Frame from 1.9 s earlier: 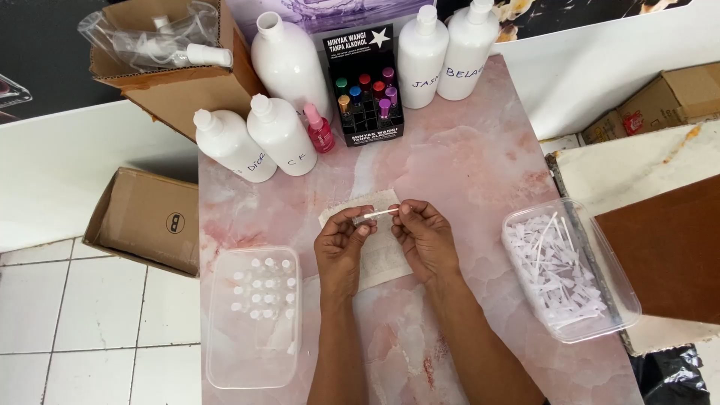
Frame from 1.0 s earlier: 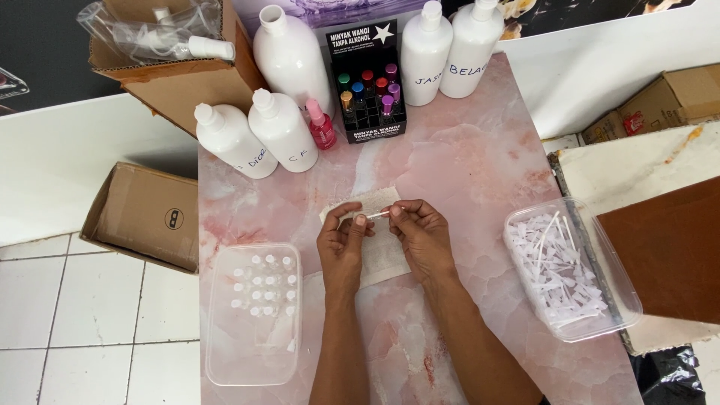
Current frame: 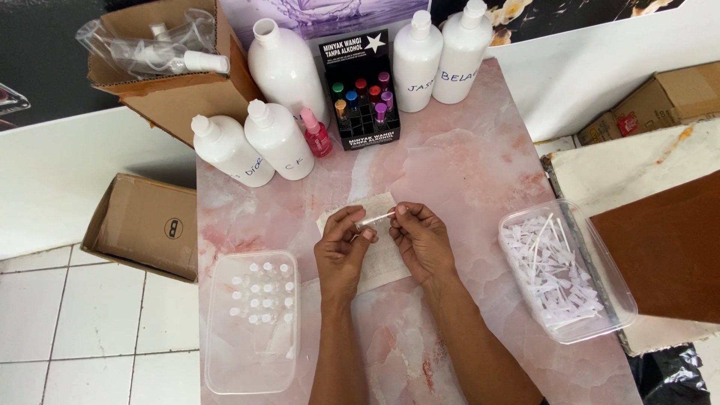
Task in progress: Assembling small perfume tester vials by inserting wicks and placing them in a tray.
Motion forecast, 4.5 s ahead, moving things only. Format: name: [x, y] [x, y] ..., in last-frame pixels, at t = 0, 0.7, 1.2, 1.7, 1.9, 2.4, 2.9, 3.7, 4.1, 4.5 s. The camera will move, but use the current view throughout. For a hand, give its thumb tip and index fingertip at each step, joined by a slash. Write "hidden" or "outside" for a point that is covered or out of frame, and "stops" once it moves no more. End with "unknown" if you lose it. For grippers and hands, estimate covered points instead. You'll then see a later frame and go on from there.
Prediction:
left hand: [368, 230]/[364, 214] [366, 229]/[361, 214] [367, 231]/[363, 213] [362, 228]/[363, 214] [365, 228]/[366, 213] [366, 229]/[361, 215] [352, 223]/[357, 215] [365, 231]/[361, 215] [356, 228]/[357, 216] [357, 228]/[356, 214]

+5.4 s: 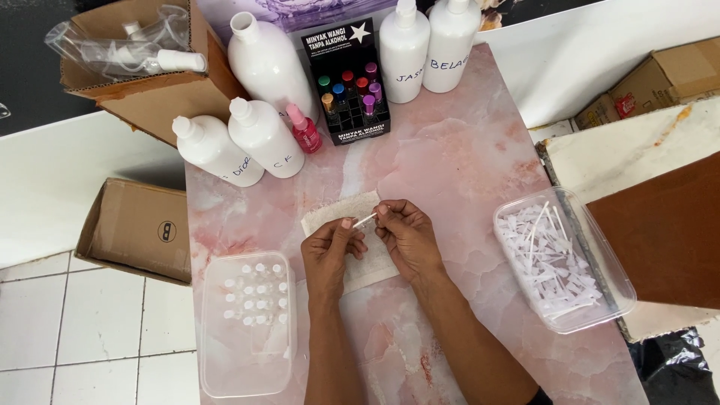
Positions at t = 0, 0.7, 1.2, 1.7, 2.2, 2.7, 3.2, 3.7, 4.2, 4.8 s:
small clear glass vial: [353, 227] [351, 227] [351, 222] [351, 221] [351, 223] [355, 229] [354, 223] [358, 237] [379, 258] [411, 289]
white cotton swab: [366, 219] [364, 219] [364, 215] [369, 212] [364, 216] [371, 216] [387, 224] hidden hidden [402, 248]
left hand: [348, 219]/[356, 218] [341, 216]/[356, 220] [358, 226]/[350, 210] [344, 218]/[349, 215] [354, 225]/[346, 217] [366, 230]/[355, 218] [364, 232]/[354, 216] [366, 247]/[356, 228] [367, 258]/[350, 226] [422, 270]/[423, 266]
right hand: [377, 206]/[380, 204] [375, 206]/[378, 206] [380, 203]/[383, 202] [388, 201]/[390, 203] [382, 203]/[384, 205] [387, 200]/[388, 199] [392, 202]/[395, 188] [382, 220]/[377, 215] [395, 233]/[394, 229] [440, 263]/[435, 251]

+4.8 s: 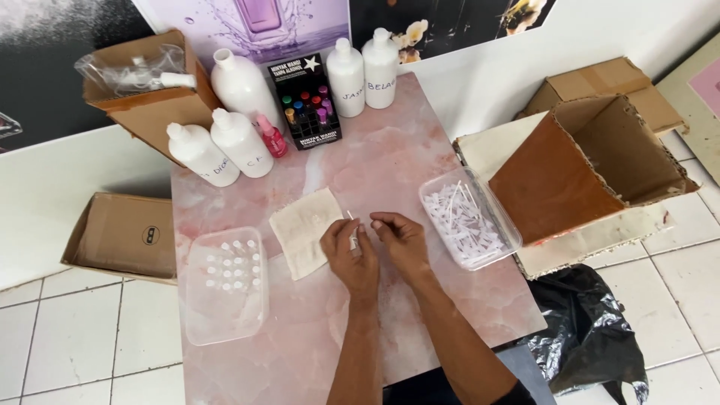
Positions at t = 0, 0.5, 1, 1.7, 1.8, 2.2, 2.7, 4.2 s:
left hand: [361, 226]/[360, 221] [442, 216]/[444, 206] [437, 208]/[443, 209] [455, 204]/[460, 208] [460, 205]/[467, 208] [436, 204]/[435, 200] [301, 219]/[304, 202] [321, 223]/[307, 209]
right hand: [375, 222]/[371, 213] [453, 216]/[442, 207] [451, 217]/[446, 209] [467, 213]/[460, 194] [471, 212]/[463, 198] [440, 210]/[432, 196] [323, 204]/[318, 198] [308, 212]/[303, 210]

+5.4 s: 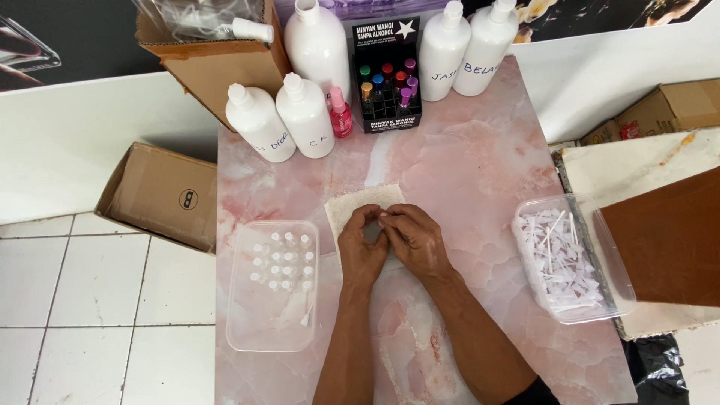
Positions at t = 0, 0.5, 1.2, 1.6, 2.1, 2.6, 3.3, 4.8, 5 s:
left hand: [388, 226]/[380, 208] [390, 229]/[386, 212] [284, 296]/[294, 280] [287, 310]/[290, 299] [291, 312]/[294, 305] [284, 326]/[283, 307] [646, 262]/[658, 253] outside outside
right hand: [384, 220]/[380, 220] [389, 223]/[386, 222] [290, 294]/[284, 297] [295, 297]/[292, 302] [302, 294]/[306, 307] [299, 303]/[304, 307] [692, 276]/[713, 270] [712, 228]/outside outside

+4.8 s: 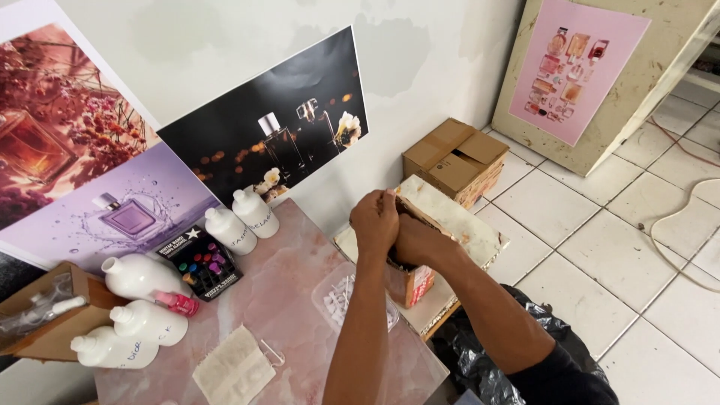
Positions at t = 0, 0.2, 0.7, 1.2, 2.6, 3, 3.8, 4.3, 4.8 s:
small clear glass vial: hidden hidden [329, 243] [234, 344] [215, 353] [216, 355] [211, 353] [217, 352] [221, 351]
cream cloth: [234, 367] [234, 367] [234, 367] [234, 367] [234, 367] [234, 367] [234, 367] [253, 360] [247, 359]
left hand: [389, 192]/[393, 199] [373, 186]/[379, 186] [322, 240]/[317, 232] [233, 350]/[226, 336] [215, 358]/[211, 346] [217, 358]/[213, 346] [213, 358]/[206, 350] [220, 354]/[214, 347] [225, 353]/[217, 346]
right hand: [388, 251]/[400, 256] [393, 223]/[391, 221] [325, 251]/[327, 235] [242, 348]/[234, 338] [235, 344]/[223, 343] [245, 327]/[238, 324] [233, 351]/[235, 336] [253, 333]/[257, 332] [240, 340]/[244, 330]

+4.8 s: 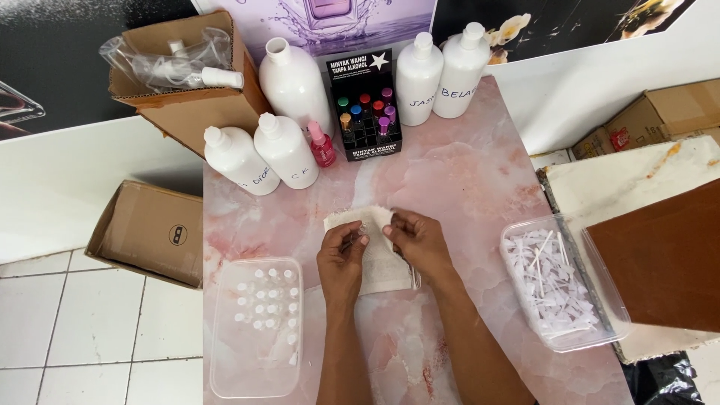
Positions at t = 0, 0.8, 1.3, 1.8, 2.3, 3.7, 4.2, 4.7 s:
right hand: [384, 229]/[387, 217] [367, 233]/[368, 221] [375, 221]/[369, 219] [369, 228]/[361, 224] [375, 227]/[369, 226] [387, 216]/[379, 217] [382, 217]/[379, 217] [385, 229]/[381, 214]

